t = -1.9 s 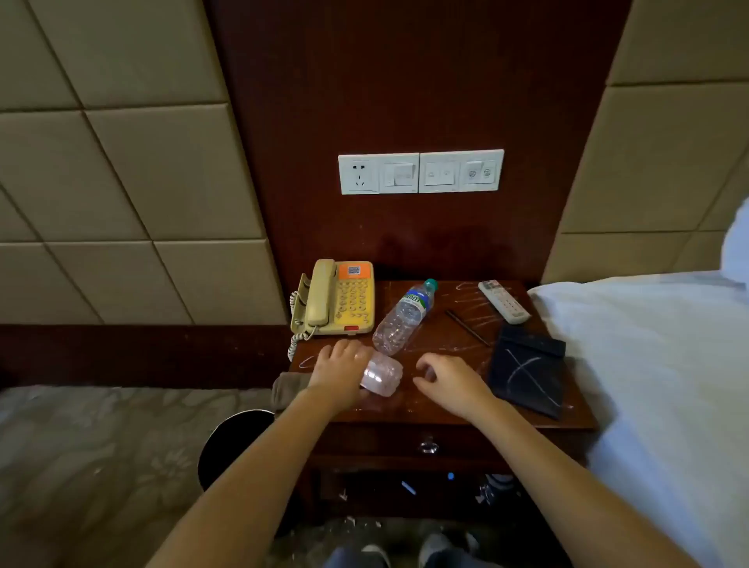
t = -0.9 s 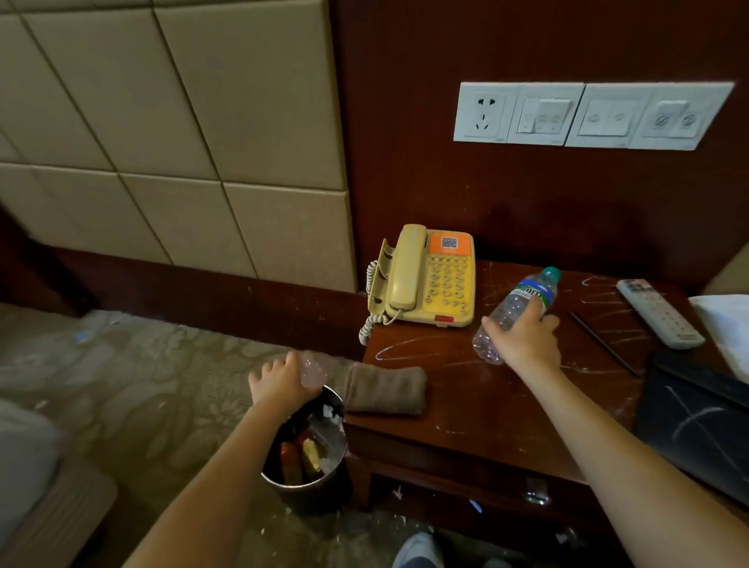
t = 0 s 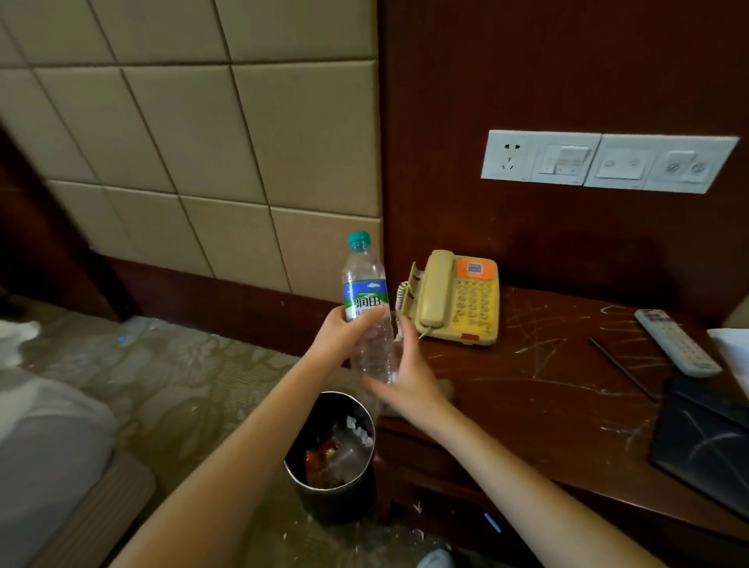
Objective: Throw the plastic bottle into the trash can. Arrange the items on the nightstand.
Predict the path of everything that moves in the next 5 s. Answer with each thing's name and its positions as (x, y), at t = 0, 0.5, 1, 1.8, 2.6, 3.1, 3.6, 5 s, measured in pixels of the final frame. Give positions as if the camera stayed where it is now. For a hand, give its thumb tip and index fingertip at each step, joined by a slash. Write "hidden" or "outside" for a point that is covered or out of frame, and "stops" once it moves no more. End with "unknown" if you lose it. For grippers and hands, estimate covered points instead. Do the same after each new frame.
plastic water bottle with green cap: (369, 310) (314, 415) (346, 454) stops
dark blue notepad holder: (706, 445) (706, 445) (706, 445) (692, 440) (668, 439) (556, 328) (479, 305) (471, 307)
white remote control: (678, 342) (678, 342) (678, 342) (678, 342) (678, 342) (678, 342) (678, 342) (486, 286)
left hand: (387, 309)/(379, 314) (329, 404)/(303, 404) (323, 387)/(308, 387) (587, 407)/(576, 393) (653, 421)/(640, 421) (535, 323)/(530, 327) (494, 308)/(484, 299) (468, 311)/(462, 280)
right hand: (352, 378)/(385, 312) (367, 384)/(369, 369) (366, 382)/(373, 362) (725, 438)/(733, 438) (739, 459)/(739, 457) (615, 339)/(609, 329) (514, 311)/(516, 303) (477, 299)/(505, 279)

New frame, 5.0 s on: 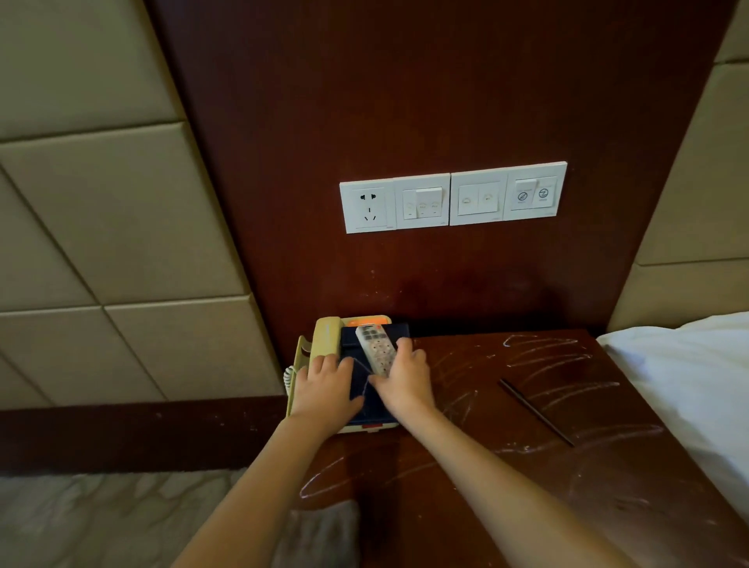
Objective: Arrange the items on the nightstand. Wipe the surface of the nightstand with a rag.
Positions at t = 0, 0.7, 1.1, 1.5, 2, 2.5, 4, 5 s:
white remote control: (379, 353) (360, 362) (353, 357) (353, 359) (351, 364) stops
thin black pencil: (536, 411) (529, 403) (416, 354) (379, 358) (376, 378) stops
gray-brown rag: (320, 536) (320, 536) (320, 536) (320, 536) (320, 536) (303, 561) outside outside
left hand: (364, 390)/(351, 352) (391, 394)/(372, 353) (365, 395)/(367, 352) (361, 396)/(365, 355) (351, 390)/(344, 357) (301, 517)/(286, 506) (347, 415)/(345, 407) (445, 505)/(423, 459)
right hand: (372, 373)/(398, 340) (524, 408)/(537, 389) (419, 364)/(425, 372) (377, 367)/(384, 371) (386, 375)/(391, 374) (341, 504)/(346, 499) (499, 469)/(541, 529) (505, 509)/(491, 463)

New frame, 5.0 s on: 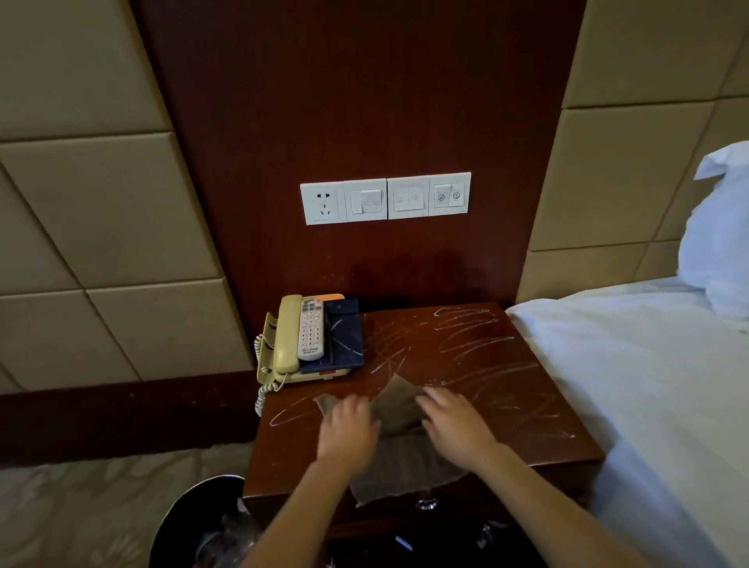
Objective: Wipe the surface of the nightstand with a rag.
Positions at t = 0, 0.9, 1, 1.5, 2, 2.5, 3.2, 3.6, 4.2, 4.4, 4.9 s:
gray-brown rag: (396, 443) (522, 422) (521, 424) (405, 437) (331, 450) (503, 423) (489, 361) (492, 374) (449, 431) (377, 434) (317, 425)
left hand: (379, 416)/(365, 390) (542, 441)/(524, 406) (542, 444)/(523, 407) (394, 453)/(383, 416) (323, 463)/(308, 426) (502, 430)/(488, 395) (487, 357)/(479, 337) (488, 370)/(478, 346) (438, 437)/(429, 402) (364, 435)/(356, 402) (300, 418)/(286, 393)
right hand: (420, 415)/(413, 389) (545, 447)/(547, 414) (542, 446)/(546, 413) (402, 456)/(408, 419) (331, 469)/(335, 429) (508, 434)/(511, 402) (491, 360)/(496, 340) (495, 375)/(499, 354) (449, 439)/(456, 407) (376, 437)/(383, 404) (307, 427)/(311, 398)

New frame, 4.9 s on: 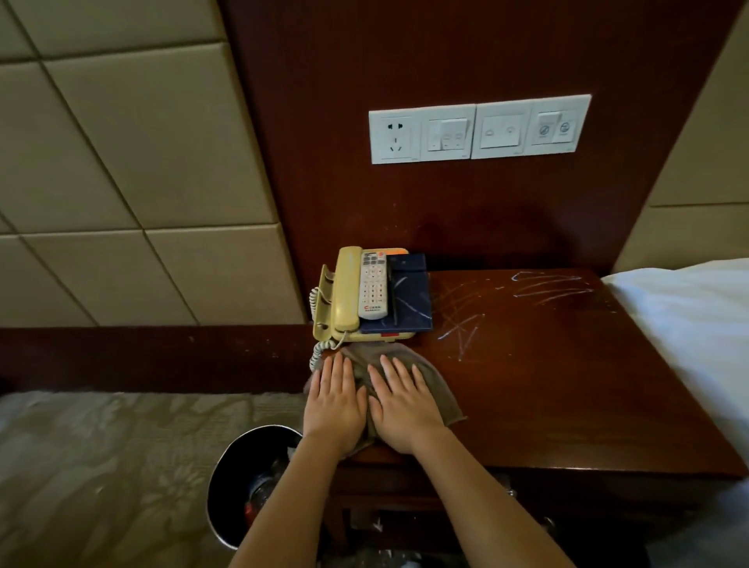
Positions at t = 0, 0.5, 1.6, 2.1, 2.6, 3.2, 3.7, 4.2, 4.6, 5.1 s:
gray-brown rag: (377, 390) (558, 380) (375, 413) (379, 428) (392, 425) (397, 401) (402, 440) (406, 428) (405, 462) (401, 437)
left hand: (359, 381)/(344, 352) (558, 379)/(537, 345) (365, 428)/(353, 389) (339, 416)/(331, 402) (350, 426)/(344, 404) (319, 394)/(314, 384) (352, 437)/(342, 417) (358, 397)/(341, 399) (347, 441)/(333, 442) (335, 386)/(336, 370)
right hand: (368, 392)/(371, 360) (560, 383)/(565, 350) (373, 418)/(378, 381) (421, 393)/(426, 370) (435, 373)/(433, 371) (478, 347)/(461, 335) (497, 375)/(496, 377) (506, 368)/(495, 371) (497, 400)/(479, 390) (470, 380)/(466, 356)

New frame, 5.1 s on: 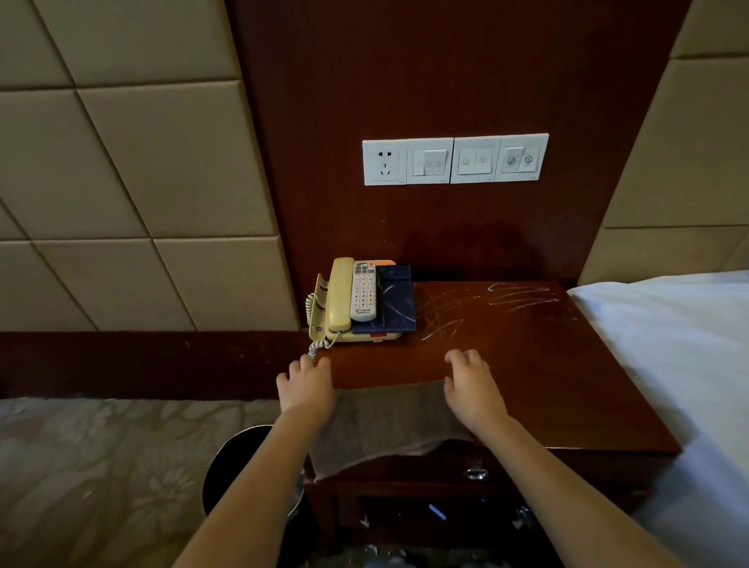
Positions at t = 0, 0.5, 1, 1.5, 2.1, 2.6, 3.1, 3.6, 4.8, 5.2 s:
gray-brown rag: (386, 423) (379, 419) (472, 404) (532, 379) (524, 315) (521, 299) (533, 343) (539, 338) (530, 334) (528, 375)
left hand: (329, 378)/(329, 365) (361, 399)/(318, 379) (455, 384)/(414, 359) (537, 370)/(508, 341) (530, 308)/(518, 290) (526, 292)/(513, 276) (530, 337)/(509, 312) (537, 343)/(524, 320) (529, 342)/(506, 319) (527, 386)/(497, 354)
right hand: (447, 372)/(444, 352) (386, 416)/(387, 382) (480, 401)/(480, 370) (545, 367)/(544, 345) (538, 311)/(548, 294) (531, 294)/(543, 280) (541, 344)/(556, 322) (542, 345)/(546, 329) (535, 344)/(539, 326) (533, 384)/(545, 358)

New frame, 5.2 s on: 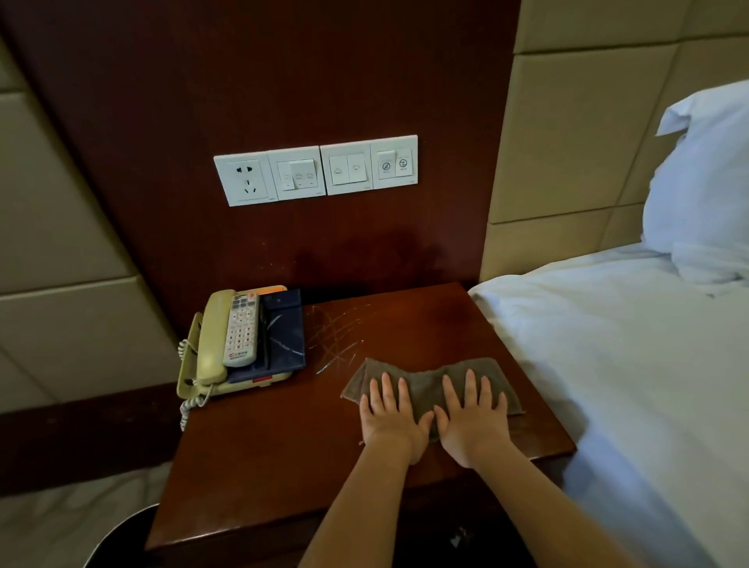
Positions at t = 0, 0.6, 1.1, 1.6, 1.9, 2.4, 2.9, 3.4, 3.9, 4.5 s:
gray-brown rag: (429, 394) (398, 306) (393, 304) (397, 384) (397, 413) (380, 343) (361, 307) (361, 327) (376, 423) (391, 357)
left hand: (428, 407)/(397, 374) (395, 313)/(370, 298) (391, 313)/(366, 297) (398, 402)/(367, 372) (385, 415)/(360, 385) (362, 347)/(342, 328) (346, 307)/(330, 295) (343, 330)/(323, 316) (365, 426)/(338, 395) (380, 358)/(360, 336)
right hand: (434, 403)/(446, 370) (404, 310)/(412, 293) (398, 310)/(407, 293) (408, 400)/(421, 368) (402, 418)/(405, 380) (370, 349)/(373, 327) (354, 307)/(357, 292) (351, 329)/(354, 311) (374, 432)/(379, 396) (387, 363)/(392, 337)

